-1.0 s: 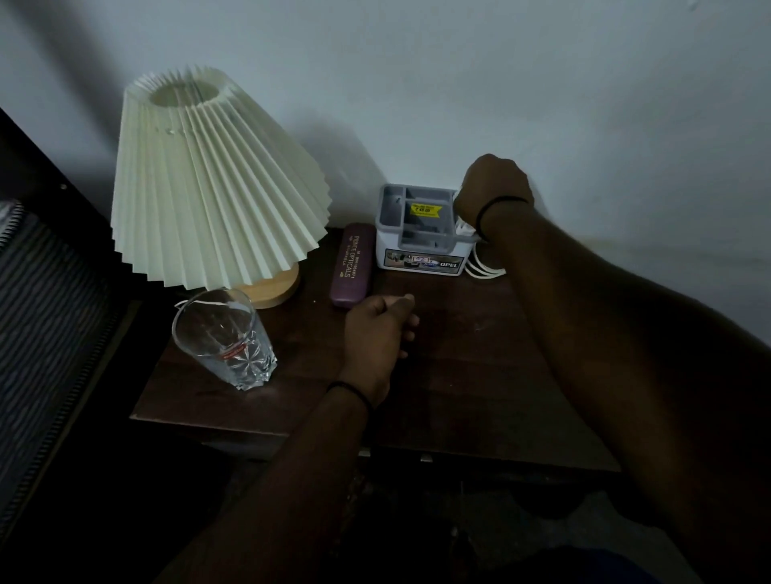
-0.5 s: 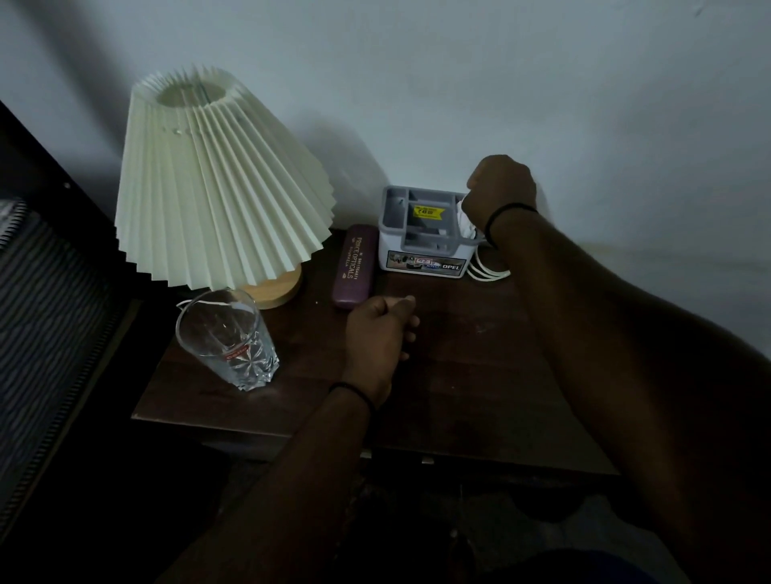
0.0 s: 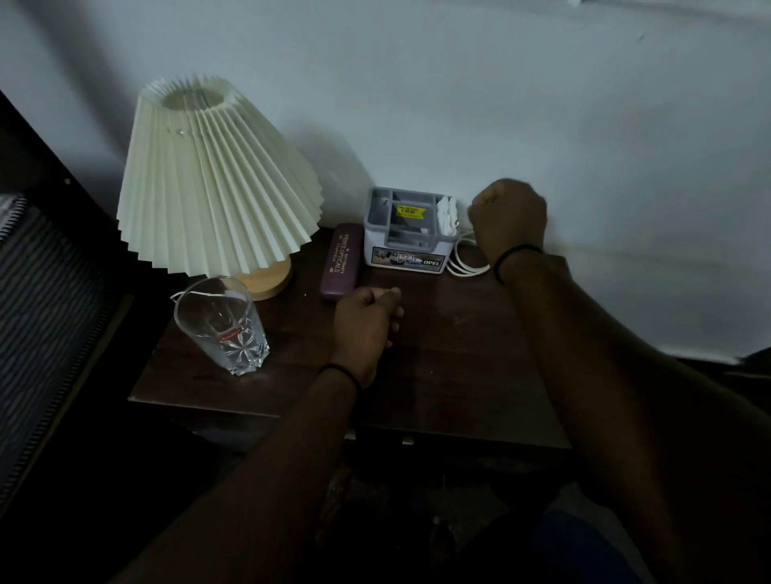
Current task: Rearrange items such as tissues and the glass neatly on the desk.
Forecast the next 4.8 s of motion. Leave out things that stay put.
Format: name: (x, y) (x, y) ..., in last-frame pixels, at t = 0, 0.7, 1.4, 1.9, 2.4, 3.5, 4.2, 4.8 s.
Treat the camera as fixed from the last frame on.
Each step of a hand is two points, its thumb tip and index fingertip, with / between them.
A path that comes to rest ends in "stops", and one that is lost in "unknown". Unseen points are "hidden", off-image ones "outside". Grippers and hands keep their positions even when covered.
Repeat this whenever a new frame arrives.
round glass ashtray: hidden (551, 296) (475, 311) (470, 312) (467, 315) (473, 325) (473, 325) hidden
clear drinking glass with red logo: (225, 328) (225, 328) (225, 328) (225, 328) (225, 328) (225, 328) (231, 324) (447, 314)
left hand: (395, 290)/(400, 302) (420, 327)/(420, 328) (396, 322)/(402, 333) (385, 327)/(390, 339) (431, 322)/(413, 310) (329, 325)/(337, 340) (185, 346)/(197, 320) (411, 306)/(423, 296)
right hand: (490, 203)/(483, 206) (532, 316)/(558, 292) (458, 317)/(468, 304) (447, 328)/(480, 306) (499, 281)/(471, 316) (407, 301)/(401, 304) (195, 361)/(236, 302) (421, 324)/(471, 271)

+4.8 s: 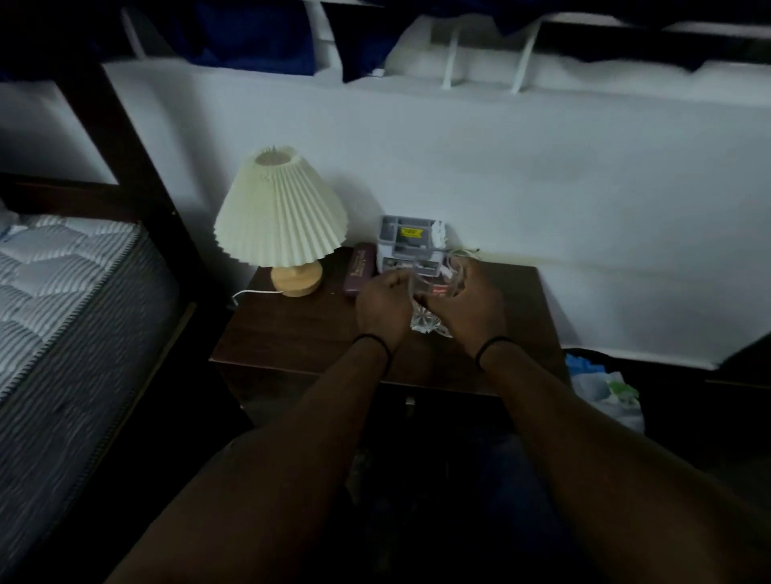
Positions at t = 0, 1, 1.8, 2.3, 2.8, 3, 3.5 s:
round glass ashtray: hidden (463, 314) (505, 275) (509, 270) stops
clear drinking glass with red logo: (434, 293) (476, 289) (518, 251) stops
left hand: (408, 283)/(416, 279) (471, 332)/(457, 304) (510, 288)/(492, 270) (497, 286)/(484, 272) (356, 319)/(338, 303) (351, 307)/(331, 294) (365, 322)/(349, 309)
right hand: (414, 293)/(448, 262) (461, 294)/(489, 270) (507, 255)/(537, 232) (512, 254)/(554, 241) (400, 310)/(414, 286) (387, 324)/(400, 302) (402, 331)/(414, 305)

